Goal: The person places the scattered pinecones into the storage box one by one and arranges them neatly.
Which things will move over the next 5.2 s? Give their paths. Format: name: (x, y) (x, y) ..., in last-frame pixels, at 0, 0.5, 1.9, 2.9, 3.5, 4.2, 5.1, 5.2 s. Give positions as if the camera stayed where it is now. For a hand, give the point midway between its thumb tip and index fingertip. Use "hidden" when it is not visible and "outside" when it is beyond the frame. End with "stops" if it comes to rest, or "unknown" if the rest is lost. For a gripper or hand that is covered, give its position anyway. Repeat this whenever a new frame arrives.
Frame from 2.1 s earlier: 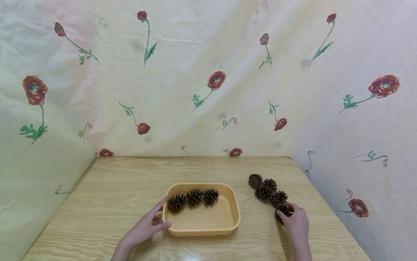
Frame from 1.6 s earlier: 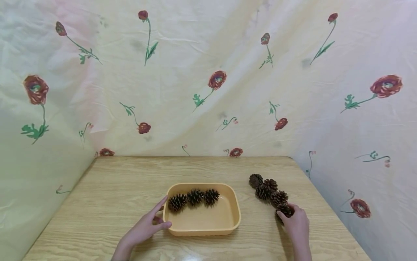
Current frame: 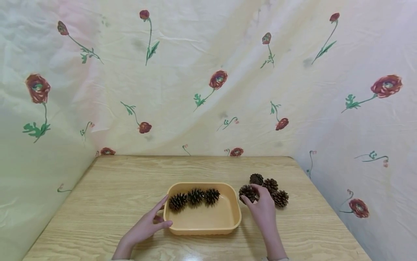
brown pinecone: (248, 194) (237, 192) hidden (225, 199) stops
right hand: (257, 191) (247, 189) unknown

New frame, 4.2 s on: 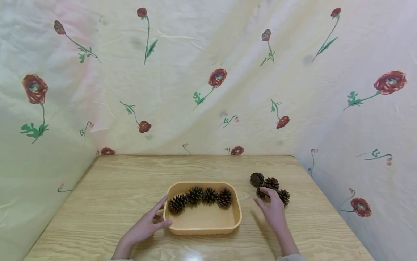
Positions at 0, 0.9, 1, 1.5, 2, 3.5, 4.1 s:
right hand: (267, 193) (294, 192) stops

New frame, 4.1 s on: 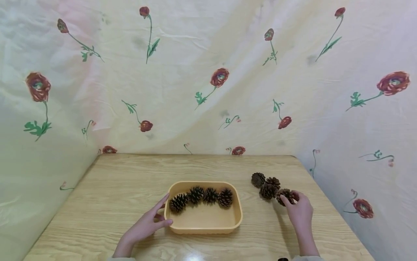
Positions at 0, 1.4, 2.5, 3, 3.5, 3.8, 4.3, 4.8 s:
brown pinecone: (285, 197) (259, 193) (226, 198) (212, 201) (198, 206) (189, 209) (185, 210) (184, 208)
right hand: (298, 193) (270, 189) (237, 194) (222, 199) (207, 203) (199, 207) (193, 208) (193, 206)

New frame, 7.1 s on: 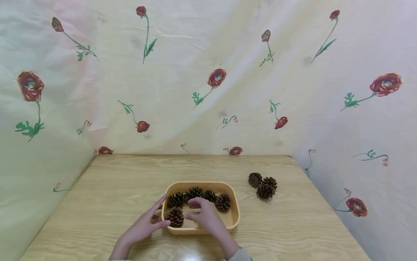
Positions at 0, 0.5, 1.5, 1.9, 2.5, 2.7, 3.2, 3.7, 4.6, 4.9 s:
large dark pinecone: (265, 191) (265, 191) (265, 191) (265, 191) (265, 191) (263, 188) (263, 187) (263, 189) (259, 185) (257, 184)

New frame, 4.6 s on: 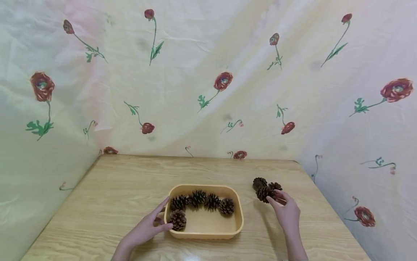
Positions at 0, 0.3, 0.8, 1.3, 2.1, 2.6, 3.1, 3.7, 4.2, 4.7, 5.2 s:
large dark pinecone: (265, 193) (264, 191) (249, 191) (233, 196) (213, 205) (207, 209) (201, 214) (197, 218) stops
right hand: (282, 193) (280, 190) (268, 191) (250, 195) (230, 206) (223, 209) (217, 212) (212, 218) stops

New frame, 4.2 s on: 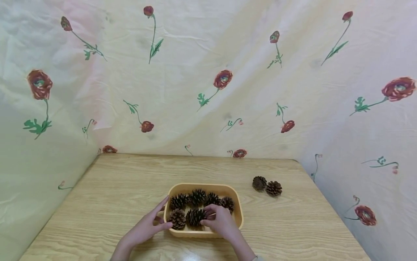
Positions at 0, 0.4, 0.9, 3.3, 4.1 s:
right hand: (211, 218) (211, 219) (213, 218) (262, 202) (281, 195)

